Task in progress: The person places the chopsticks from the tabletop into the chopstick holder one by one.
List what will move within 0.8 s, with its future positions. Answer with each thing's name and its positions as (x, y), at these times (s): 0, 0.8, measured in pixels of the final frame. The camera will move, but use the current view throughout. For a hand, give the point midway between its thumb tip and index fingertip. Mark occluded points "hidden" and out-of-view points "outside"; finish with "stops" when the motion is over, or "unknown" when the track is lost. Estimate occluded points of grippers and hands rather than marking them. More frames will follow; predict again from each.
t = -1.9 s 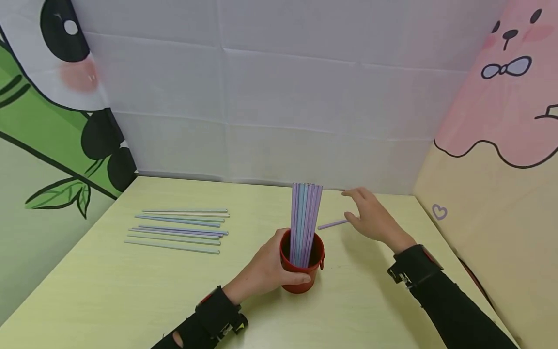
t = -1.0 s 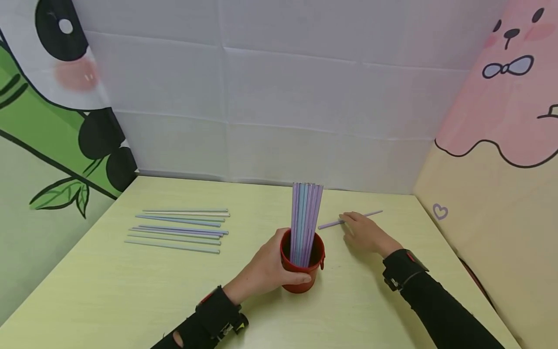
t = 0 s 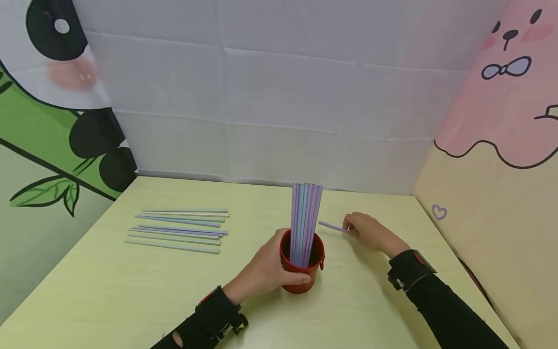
purple chopstick: (347, 231) (349, 175)
right hand: (338, 230) (343, 170)

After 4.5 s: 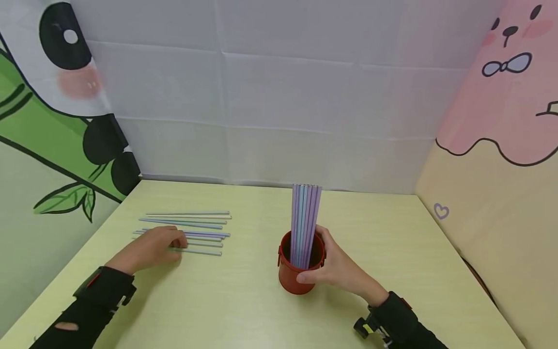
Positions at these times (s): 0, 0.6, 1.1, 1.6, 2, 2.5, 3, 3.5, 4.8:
pale green chopstick: (174, 249) (175, 250) (178, 251) (203, 226) (239, 207) (267, 182) (288, 192) (293, 210) hidden
left hand: (176, 251) (175, 250) (174, 250) (200, 225) (231, 207) (259, 184) (279, 189) (284, 205) (210, 224)

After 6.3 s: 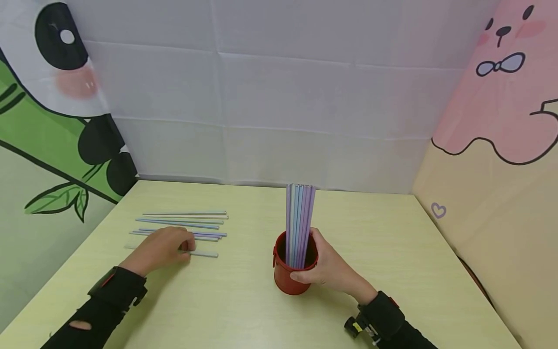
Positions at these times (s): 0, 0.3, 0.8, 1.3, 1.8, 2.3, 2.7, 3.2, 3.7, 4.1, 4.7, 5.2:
pale green chopstick: (172, 251) (177, 254) (206, 229) (243, 198) (276, 182) (289, 207) (289, 225) (284, 224) stops
left hand: (183, 253) (185, 251) (207, 226) (239, 189) (267, 168) (281, 186) (277, 193) (252, 187) (228, 195) (210, 207) (195, 229) (191, 244)

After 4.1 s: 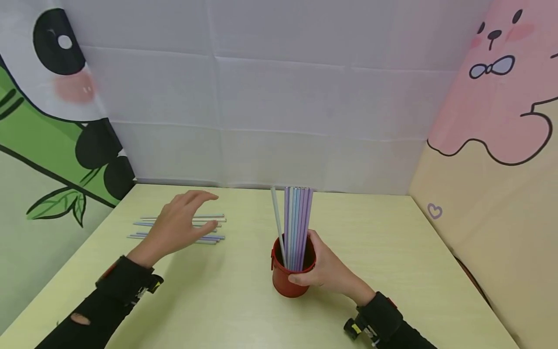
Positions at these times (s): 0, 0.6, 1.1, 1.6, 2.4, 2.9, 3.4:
pale green chopstick: (172, 240) (172, 240) (172, 240) (177, 247) (193, 248) (225, 229) (274, 197)
left hand: (210, 211) (196, 232) (192, 247) (187, 250) (194, 245) (226, 216) (259, 185)

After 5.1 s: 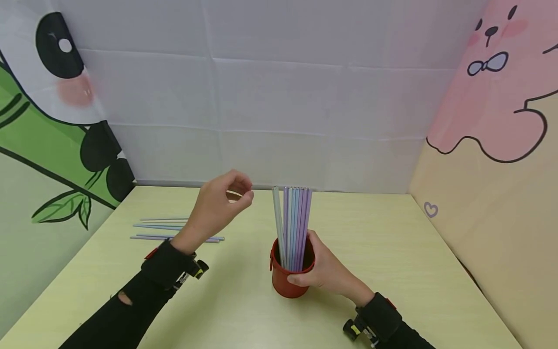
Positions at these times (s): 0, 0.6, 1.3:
left hand: (243, 191) (225, 199) (200, 223)

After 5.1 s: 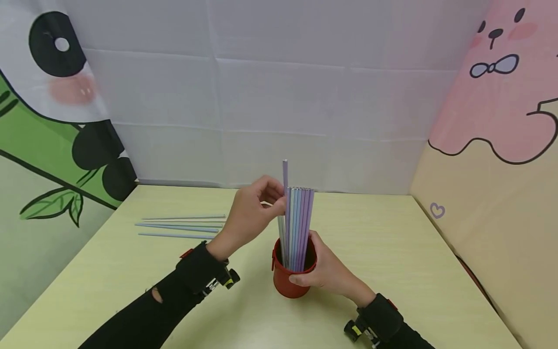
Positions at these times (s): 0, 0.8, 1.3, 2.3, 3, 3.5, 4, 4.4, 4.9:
purple chopstick: (287, 213) (283, 228) stops
light blue chopstick: (182, 236) (182, 236) (182, 236) (182, 236) (179, 243) (183, 250) (196, 244) (225, 223) (260, 183)
left hand: (276, 197) (244, 191) (211, 203) (188, 236) (182, 244) (184, 249) (196, 241) (222, 216) (254, 179)

